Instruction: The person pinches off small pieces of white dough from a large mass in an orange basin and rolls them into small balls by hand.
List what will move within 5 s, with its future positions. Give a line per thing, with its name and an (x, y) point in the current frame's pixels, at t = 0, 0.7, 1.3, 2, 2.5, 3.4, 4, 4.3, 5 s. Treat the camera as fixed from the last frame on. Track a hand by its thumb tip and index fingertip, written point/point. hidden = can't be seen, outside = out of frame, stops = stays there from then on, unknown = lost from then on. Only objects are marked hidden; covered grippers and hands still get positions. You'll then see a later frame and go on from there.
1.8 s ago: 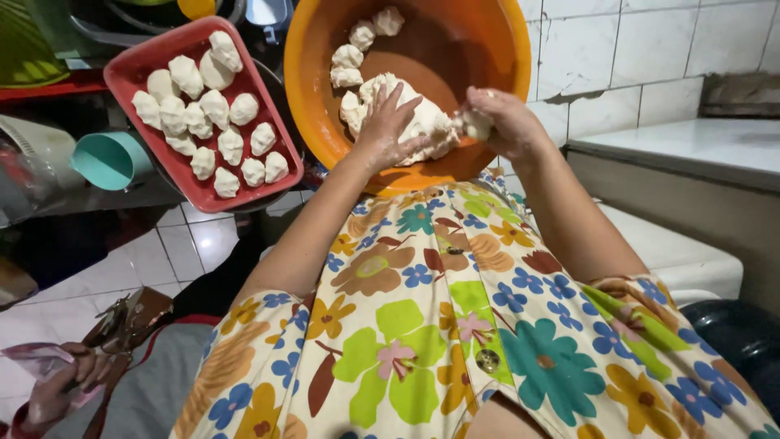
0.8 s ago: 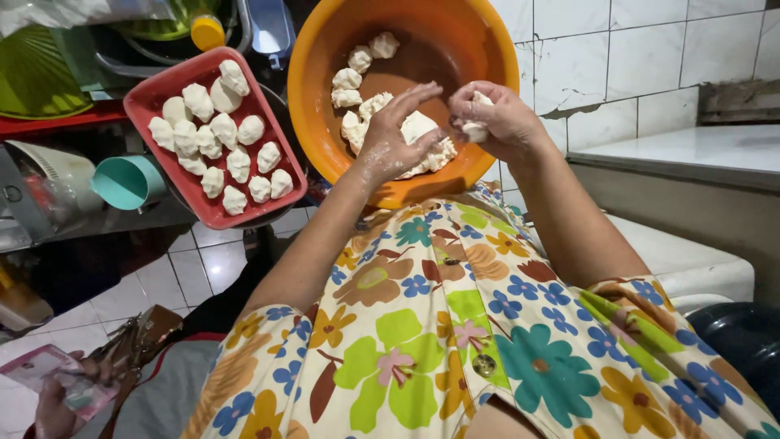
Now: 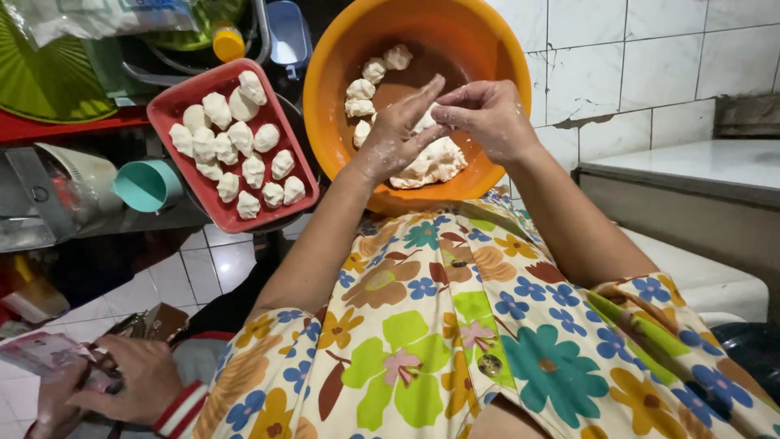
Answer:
large white dough mass: (427, 156) (427, 156) (427, 156) (418, 153) (409, 149) (399, 157) (391, 163) (384, 139) (384, 139)
small white dough ball: (428, 117) (415, 106) (404, 111) (419, 101) (412, 116) (391, 112) (386, 115) (401, 88) (416, 54)
small white dough ball: hidden hidden hidden hidden hidden hidden (444, 123) (475, 127) (443, 122)
left hand: (445, 133)/(444, 77) (434, 123)/(422, 88) (411, 112)/(409, 95) (407, 77)/(428, 77) (414, 71)/(414, 107) (377, 62)/(405, 101) (383, 69)/(391, 116) (391, 78)/(398, 66) (460, 119)/(451, 92)
right hand: (441, 111)/(440, 107) (452, 117)/(446, 104) (459, 101)/(457, 102) (449, 146)/(459, 131) (430, 140)/(443, 131) (428, 135)/(443, 108) (430, 125)/(432, 116) (460, 134)/(455, 120) (479, 72)/(432, 102)

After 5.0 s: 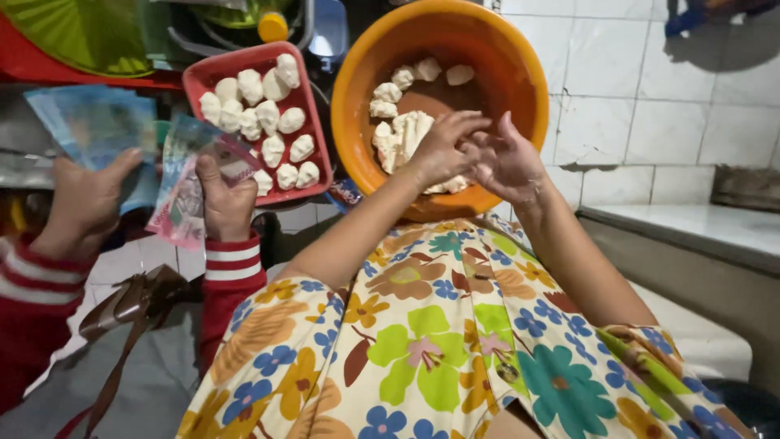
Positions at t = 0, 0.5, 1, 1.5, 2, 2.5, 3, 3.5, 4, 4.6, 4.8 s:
large white dough mass: (417, 149) (425, 164) (428, 165) (436, 163) stops
small white dough ball: (469, 149) (417, 116) (408, 131) (409, 128) (406, 127) (215, 1) outside (452, 114) (462, 132) (460, 121) (482, 93)
left hand: (485, 149)/(480, 123) (405, 100)/(417, 96) (406, 91)/(419, 118) (410, 100)/(425, 100) (395, 85)/(419, 112) outside outside (464, 136)/(460, 89) (468, 143)/(466, 122) (451, 84)/(466, 108) (449, 86)/(461, 105)
right hand: (511, 109)/(462, 129) (444, 184)/(443, 173) (442, 170)/(447, 170) (462, 167)/(470, 158) (463, 166)/(458, 161) (460, 168)/(461, 177) (498, 152)/(488, 172) (480, 123)/(473, 110) (495, 131)/(492, 128) (493, 174)/(495, 182) (485, 190)/(487, 185)

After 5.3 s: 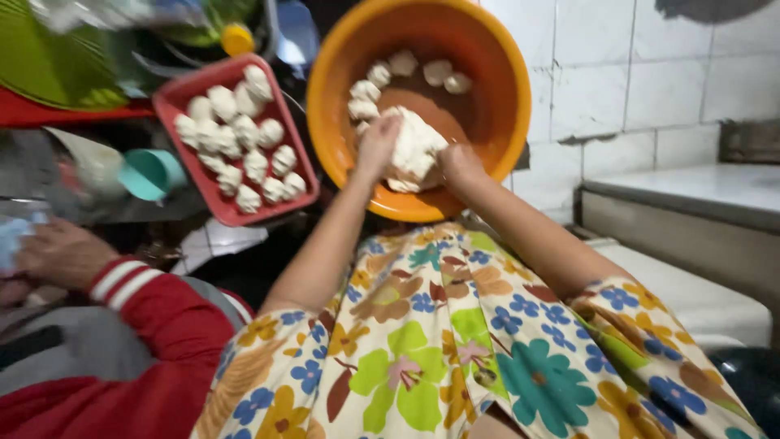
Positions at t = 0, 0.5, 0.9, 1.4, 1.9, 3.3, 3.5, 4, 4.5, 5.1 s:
large white dough mass: (412, 149) (398, 147) (399, 150) (396, 144) (411, 147) (416, 163) (413, 150) (402, 152) (400, 176) (420, 157)
small white dough ball: hidden hidden hidden hidden hidden (418, 148) (325, 124) (114, 71) (171, 79) (415, 103)
left hand: (397, 123)/(398, 120) (402, 131)/(400, 124) (398, 132)/(395, 123) (393, 128)/(394, 122) (401, 133)/(403, 127) (416, 107)/(421, 126) (400, 94)/(405, 122) (68, 32)/(80, 59) (129, 27)/(171, 49) (425, 116)/(414, 95)
right hand: (429, 187)/(446, 172) (447, 143)/(447, 144) (449, 113)/(455, 138) (414, 149)/(422, 142) (421, 175)/(438, 161) (442, 141)/(435, 146) (434, 180)/(443, 162) (445, 165)/(448, 154) (432, 189)/(440, 162) (439, 171)/(448, 156)

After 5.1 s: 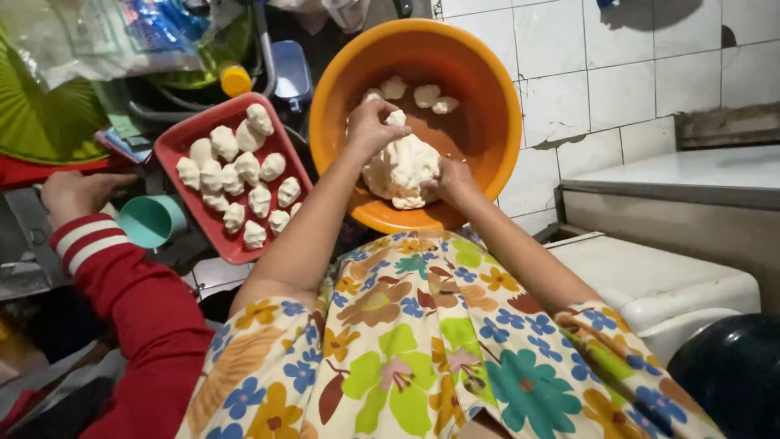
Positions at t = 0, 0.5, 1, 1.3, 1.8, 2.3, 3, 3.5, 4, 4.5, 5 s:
large white dough mass: (403, 168) (394, 172) (367, 264) stops
small white dough ball: (395, 118) (402, 104) stops
small white dough ball: hidden hidden (440, 157) (442, 157) (401, 150) (430, 155) (427, 151) (390, 170) (398, 155) (406, 160) (375, 160)
left hand: (406, 132)/(394, 112) (402, 120)/(401, 114) (405, 129)/(403, 114) (412, 141)/(410, 127) (417, 154)/(413, 135) (438, 182)/(436, 141) (439, 170)/(429, 130) (406, 159)/(408, 150) (404, 145)/(400, 142) (414, 175)/(412, 147) (388, 161)/(397, 146)
right hand: (424, 184)/(431, 170) (426, 172)/(436, 160) (429, 152)/(437, 148) (442, 125)/(433, 137) (450, 130)/(442, 138) (446, 147)/(437, 143) (445, 145)/(437, 135) (440, 135)/(436, 137) (434, 136)/(424, 134) (421, 158)/(417, 148) (444, 163)/(445, 156)

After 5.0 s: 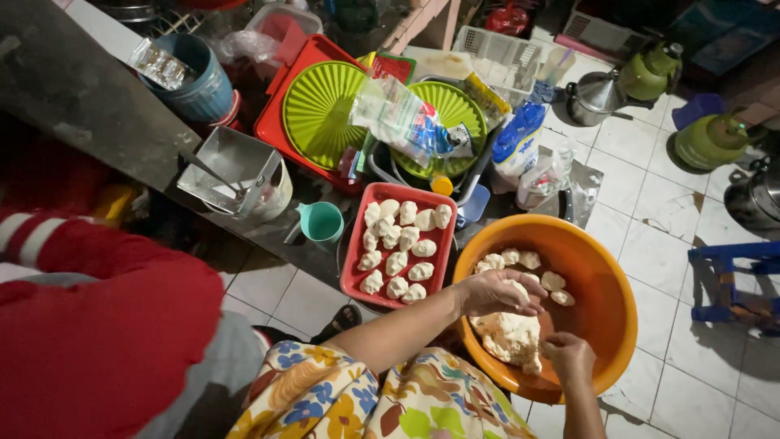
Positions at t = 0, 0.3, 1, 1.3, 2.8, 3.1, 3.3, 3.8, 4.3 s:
large white dough mass: (511, 338) (506, 331) (504, 328) (506, 324) (562, 330) (562, 330) (548, 324) stops
small white dough ball: (517, 291) (505, 287) (497, 281) (499, 273) (592, 308) stops
left hand: (526, 298)/(536, 295) (532, 272)/(515, 300) (514, 258)/(514, 275) (506, 247)/(510, 273) (566, 302)/(564, 286) (548, 279)/(545, 273) (537, 290)/(536, 286) (529, 295)/(528, 290) (558, 354)/(568, 338)
right hand: (546, 341)/(548, 337) (510, 361)/(523, 367) (513, 355)/(520, 352) (517, 354)/(526, 352) (568, 352)/(572, 348) (566, 330)/(568, 349) (547, 338)/(551, 334) (568, 345)/(571, 349) (558, 341)/(563, 335)

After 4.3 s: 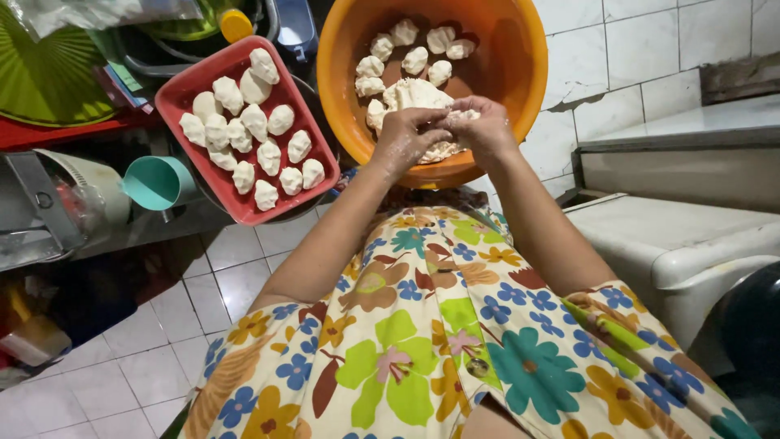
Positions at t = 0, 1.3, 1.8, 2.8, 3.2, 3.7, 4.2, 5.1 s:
large white dough mass: (423, 116) (415, 132) (416, 135) (416, 112) (425, 117) (412, 123) (402, 126) (421, 119)
small white dough ball: (462, 117) (381, 71) (417, 18) (417, 18) (417, 18) (417, 18) (417, 18) hidden
small white dough ball: hidden hidden hidden (482, 111) (428, 104) (373, 81) (379, 63) (395, 67)
left hand: (449, 138)/(449, 112) (379, 45)/(385, 73) (419, 46)/(413, 32) (421, 137)/(423, 120) (447, 109)/(446, 84) (368, 44)/(377, 69) (388, 79)/(379, 51) (416, 132)/(419, 118)
right hand: (447, 119)/(449, 108) (443, 164)/(459, 128) (450, 146)/(450, 134) (466, 113)/(476, 104) (500, 39)/(487, 81) (442, 140)/(466, 106) (425, 144)/(432, 119) (469, 112)/(474, 112)

